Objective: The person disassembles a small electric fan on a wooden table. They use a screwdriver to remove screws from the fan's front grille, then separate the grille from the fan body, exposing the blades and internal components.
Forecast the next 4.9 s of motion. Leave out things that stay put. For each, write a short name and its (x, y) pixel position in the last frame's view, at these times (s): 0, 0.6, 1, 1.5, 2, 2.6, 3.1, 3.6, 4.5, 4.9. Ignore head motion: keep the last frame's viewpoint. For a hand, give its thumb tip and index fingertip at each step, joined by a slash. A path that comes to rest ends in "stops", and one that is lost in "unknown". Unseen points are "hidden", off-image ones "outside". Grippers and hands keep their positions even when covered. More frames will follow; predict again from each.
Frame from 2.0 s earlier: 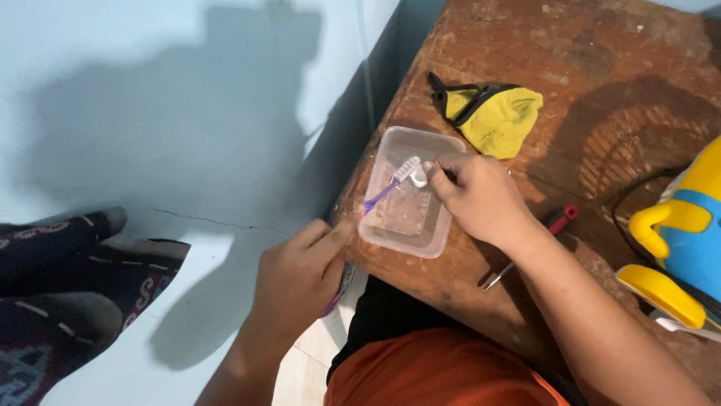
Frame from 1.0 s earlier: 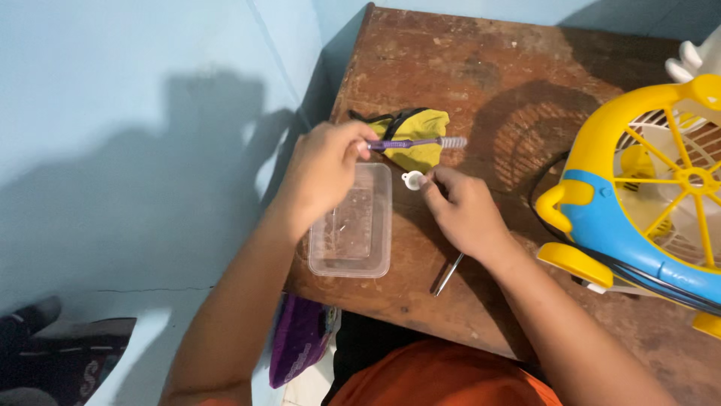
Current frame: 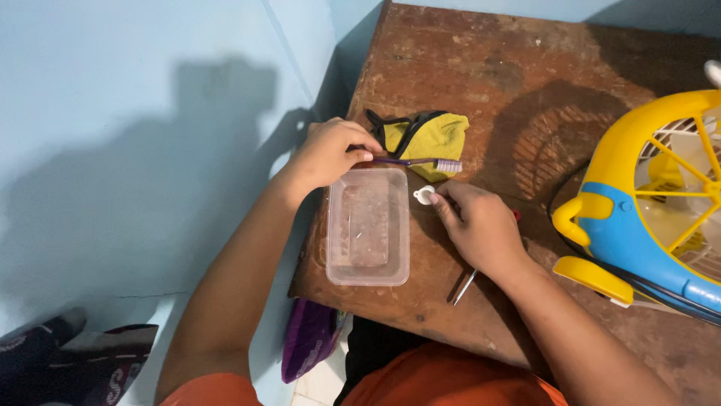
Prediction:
purple toothbrush: (406, 162) (404, 173) (403, 180) (402, 190) stops
small white plastic cap: (425, 195) (428, 203) (489, 231) (695, 280) outside hidden hidden hidden outside outside
left hand: (372, 155)/(378, 149) (423, 215)/(427, 192) (492, 250)/(502, 224) (712, 301)/outside outside outside outside outside (495, 264)/(498, 227) (543, 255)/(531, 223)
right hand: (433, 202)/(438, 198) (441, 206)/(436, 211) (515, 240)/(499, 264) outside outside outside outside outside outside outside

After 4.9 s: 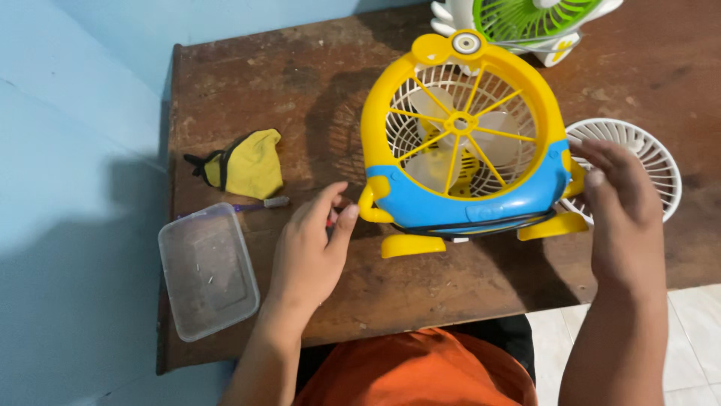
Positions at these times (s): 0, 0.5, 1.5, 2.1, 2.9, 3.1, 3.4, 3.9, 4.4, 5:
yellow and blue fan with white back: (465, 144) (452, 141) (535, 78) (584, 48) (599, 61) (606, 58) (629, 54) (659, 55) (619, 50) (683, 50)
black power cord: (473, 227) (473, 227) (462, 204) (459, 265) (425, 167) (404, 131) (441, 235) (456, 206) (480, 190) (439, 178)
left hand: (353, 210)/(341, 187) (372, 198)/(378, 180) (361, 167)/(361, 174) (440, 273)/(434, 270) (375, 97)/(396, 65) (371, 131)/(380, 135) (436, 212)/(439, 217) (455, 207)/(448, 179) (524, 239)/(516, 247) (395, 135)/(400, 136)
right hand: (588, 179)/(584, 150) (537, 135)/(531, 107) (605, 122)/(643, 70) (641, 105)/(690, 70) (666, 124)/outside (665, 126)/outside (680, 120)/outside (699, 133)/outside (656, 132)/outside outside

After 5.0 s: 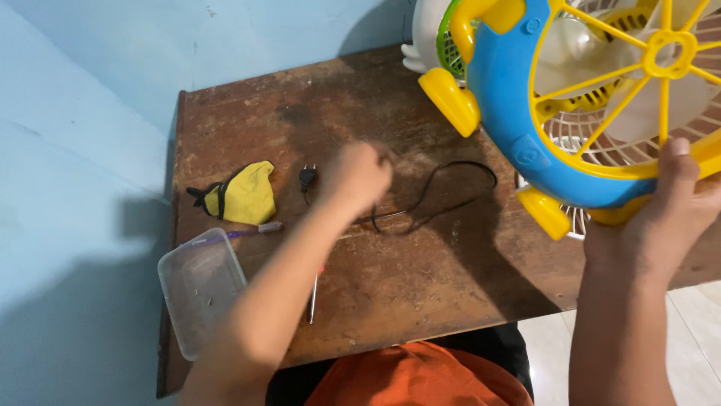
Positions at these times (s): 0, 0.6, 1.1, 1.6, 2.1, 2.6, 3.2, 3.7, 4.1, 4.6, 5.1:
yellow and blue fan with white back: (620, 85) (573, 106) (579, 108) (529, 105) (457, 127) (434, 144) (434, 144) (429, 203) (412, 198) (374, 174) (374, 174)
red and black screwdriver: (315, 288) (315, 288) (315, 288) (315, 288) (315, 288) (315, 288) (315, 288) hidden hidden hidden (264, 223)
black power cord: (422, 203) (373, 173) (388, 182) (345, 57) (332, 93) stops
left hand: (382, 165)/(387, 167) (350, 121)/(360, 119) (387, 202)/(380, 199) (354, 115)/(350, 75) (375, 153)/(348, 79) (353, 193)/(323, 137) (341, 204)/(319, 158) (340, 246)/(343, 238) (333, 245)/(335, 228) (310, 229)/(298, 213) (292, 250)/(267, 230)
right hand: (664, 156)/(694, 127) (630, 165)/(675, 133) (635, 167)/(662, 140) (568, 152)/(633, 118) (508, 171)/(564, 123) (505, 206)/(524, 149) (502, 192)/(529, 145) (506, 215)/(515, 194) (479, 220)/(479, 196) (488, 215)/(484, 190) (498, 221)/(496, 208)

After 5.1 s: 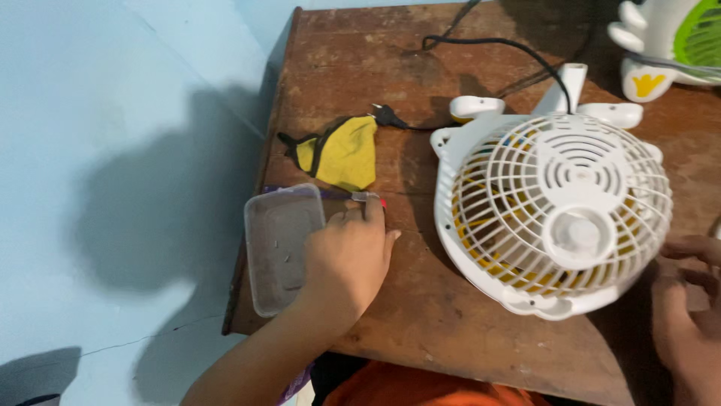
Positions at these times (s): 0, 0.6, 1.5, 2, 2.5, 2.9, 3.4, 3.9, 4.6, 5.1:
red and black screwdriver: (381, 204) (413, 220) (518, 222) (505, 214) (496, 206) (503, 211) (525, 189) (512, 204) (548, 228) hidden
left hand: (395, 234)/(370, 202) (405, 234)/(395, 208) (515, 240)/(510, 186) (506, 246)/(500, 197) (498, 241)/(494, 195) (509, 246)/(497, 201) (496, 236)/(554, 199) (519, 219)/(486, 207) (545, 260)/(495, 246) (572, 256)/(513, 227)
right hand: (666, 271)/(670, 254) (590, 306)/(608, 293) (557, 185)/(560, 169) (545, 208)/(548, 187) (545, 208)/(543, 184) (545, 211)/(544, 189) (544, 214)/(547, 191) (541, 216)/(543, 194) (510, 258)/(512, 223) (508, 258)/(511, 218)

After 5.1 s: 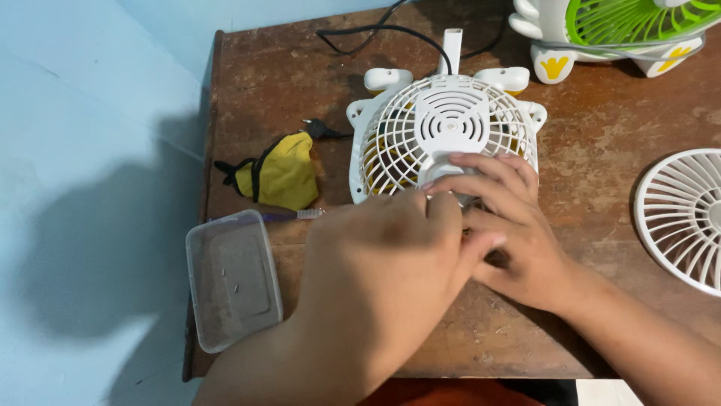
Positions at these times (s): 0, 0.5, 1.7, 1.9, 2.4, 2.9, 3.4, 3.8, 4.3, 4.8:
red and black screwdriver: hidden hidden hidden hidden hidden (439, 239) (432, 232) (425, 226) (413, 214) (532, 237)
left hand: (492, 251)/(431, 231) (482, 238)/(427, 227) (471, 267)/(442, 198) (459, 255)/(429, 211) (463, 268)/(424, 241) (453, 258)/(415, 242) (457, 251)/(438, 222) (453, 251)/(423, 193) (472, 261)/(402, 222) (569, 249)/(532, 219)
right hand: (445, 259)/(440, 219) (444, 256)/(447, 218) (445, 264)/(443, 229) (442, 269)/(436, 220) (440, 274)/(435, 219) (441, 263)/(435, 231) (443, 261)/(438, 233) (440, 256)/(435, 222) (481, 210)/(457, 194) (542, 148)/(538, 108)

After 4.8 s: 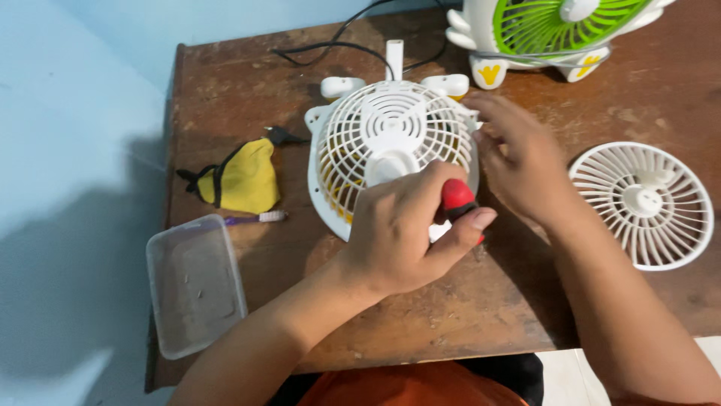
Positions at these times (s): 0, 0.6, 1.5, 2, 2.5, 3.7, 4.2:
yellow and blue fan with white back: (394, 152) (380, 152) (368, 153) stops
red and black screwdriver: (462, 206) (387, 179) (387, 199) (394, 203) (400, 204) (400, 200) (392, 205)
left hand: (490, 213)/(461, 191) (379, 151)/(374, 153) (423, 207)/(388, 181) (430, 211)/(395, 179) (429, 223)/(407, 169) (408, 227)/(426, 183) (421, 235)/(399, 192)
right hand: (478, 138)/(470, 102) (455, 161)/(458, 141) (442, 190)/(453, 173) (441, 190)/(453, 173) (442, 188)/(454, 174) (410, 223)/(402, 217) (411, 221)/(411, 207)

